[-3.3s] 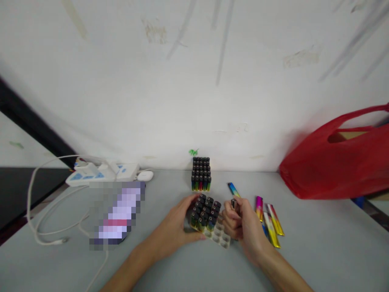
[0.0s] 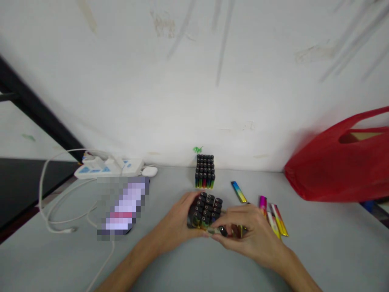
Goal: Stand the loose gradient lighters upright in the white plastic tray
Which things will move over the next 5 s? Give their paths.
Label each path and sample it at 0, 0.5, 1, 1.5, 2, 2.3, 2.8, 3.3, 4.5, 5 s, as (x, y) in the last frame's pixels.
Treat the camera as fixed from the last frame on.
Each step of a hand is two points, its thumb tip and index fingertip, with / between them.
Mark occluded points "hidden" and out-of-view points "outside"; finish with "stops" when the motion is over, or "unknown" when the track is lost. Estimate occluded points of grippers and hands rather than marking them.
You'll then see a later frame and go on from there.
silver-gold gradient lighter: (219, 231) (218, 234) (211, 226) stops
blue-gold gradient lighter: (239, 192) (239, 192) (239, 192) (235, 186) (243, 189) (241, 193) (241, 207) (247, 204) (239, 207) (230, 200)
right hand: (212, 234)/(209, 232) (212, 238)/(209, 237) (232, 196)/(231, 199) (237, 186)/(235, 188) (235, 185)/(233, 188) (236, 185)/(228, 191) (237, 191)/(242, 219) (237, 192)/(243, 214) (233, 194)/(238, 217) (228, 195)/(222, 197)

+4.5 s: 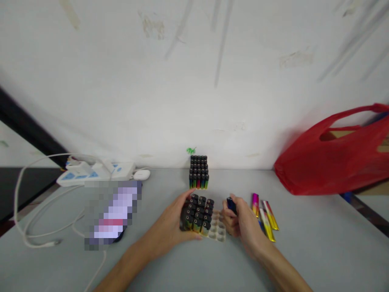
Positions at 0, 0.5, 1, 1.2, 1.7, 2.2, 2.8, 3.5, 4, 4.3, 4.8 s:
blue-gold gradient lighter: (232, 206) (223, 200) (218, 206) (219, 207) (217, 205) stops
magenta-gold gradient lighter: (255, 205) (255, 205) (255, 205) (255, 205) (255, 205) (255, 205) (255, 198) (241, 193) (235, 204) (235, 206) (232, 207)
right hand: (227, 194)/(232, 216) (222, 195)/(216, 197) (217, 204)/(212, 202) (217, 205)/(212, 206) (218, 203)/(214, 197) (217, 204)/(213, 201) (250, 193)/(261, 194) (236, 185)/(236, 193) (232, 188)/(235, 214) (230, 194)/(236, 215) (228, 192)/(232, 218)

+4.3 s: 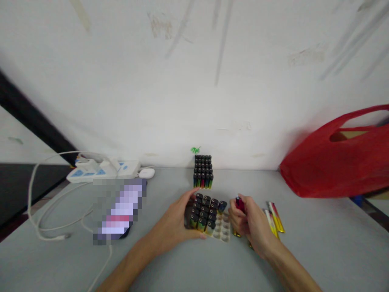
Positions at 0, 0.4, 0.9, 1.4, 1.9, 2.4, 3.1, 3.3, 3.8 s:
magenta-gold gradient lighter: (240, 206) (236, 207) (232, 211) (234, 207) (231, 204) (227, 208) (223, 213) (222, 210) (221, 209)
right hand: (235, 194)/(241, 215) (233, 191)/(237, 218) (233, 197)/(227, 215) (236, 194)/(233, 216) (229, 203)/(223, 201) (226, 207)/(224, 207) (221, 215)/(219, 212) (222, 212)/(220, 210) (248, 187)/(250, 184)

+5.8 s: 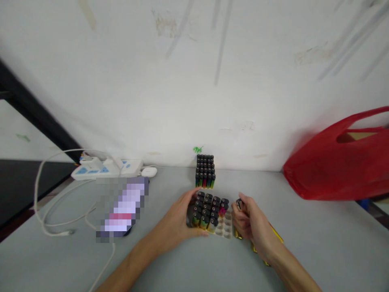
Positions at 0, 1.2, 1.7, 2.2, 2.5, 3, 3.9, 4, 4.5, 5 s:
silver-gold gradient lighter: (240, 207) (239, 207) (238, 205) (237, 204) (235, 211) (224, 216) stops

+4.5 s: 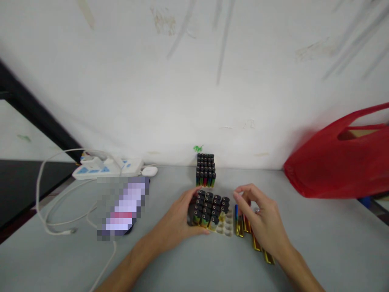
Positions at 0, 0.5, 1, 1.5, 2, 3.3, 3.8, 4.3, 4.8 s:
magenta-gold gradient lighter: (247, 221) (247, 219) (244, 201) (244, 195) (248, 202) (246, 205) (242, 199) (230, 218) (224, 218)
right hand: (234, 195)/(233, 197) (242, 201)/(250, 213) (242, 189)/(244, 197) (244, 185)/(236, 192) (243, 186)/(252, 213) (239, 192)/(247, 215) (241, 186)/(237, 203) (228, 209)/(222, 211) (228, 206)/(226, 210)

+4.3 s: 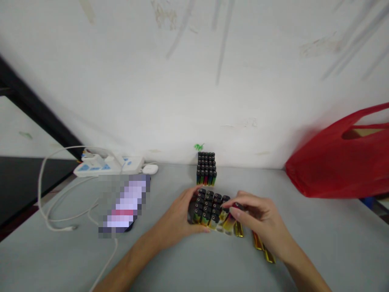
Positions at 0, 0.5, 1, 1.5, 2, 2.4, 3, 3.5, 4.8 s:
blue-gold gradient lighter: (238, 225) (238, 225) (239, 220) (241, 200) (246, 195) (247, 201) (248, 197) (242, 205) (241, 205)
right hand: (229, 208)/(223, 209) (228, 204)/(226, 209) (233, 208)/(239, 210) (240, 190)/(241, 196) (249, 181)/(241, 191) (244, 185)/(247, 209) (249, 181)/(245, 203) (237, 191)/(244, 215) (236, 192)/(241, 214)

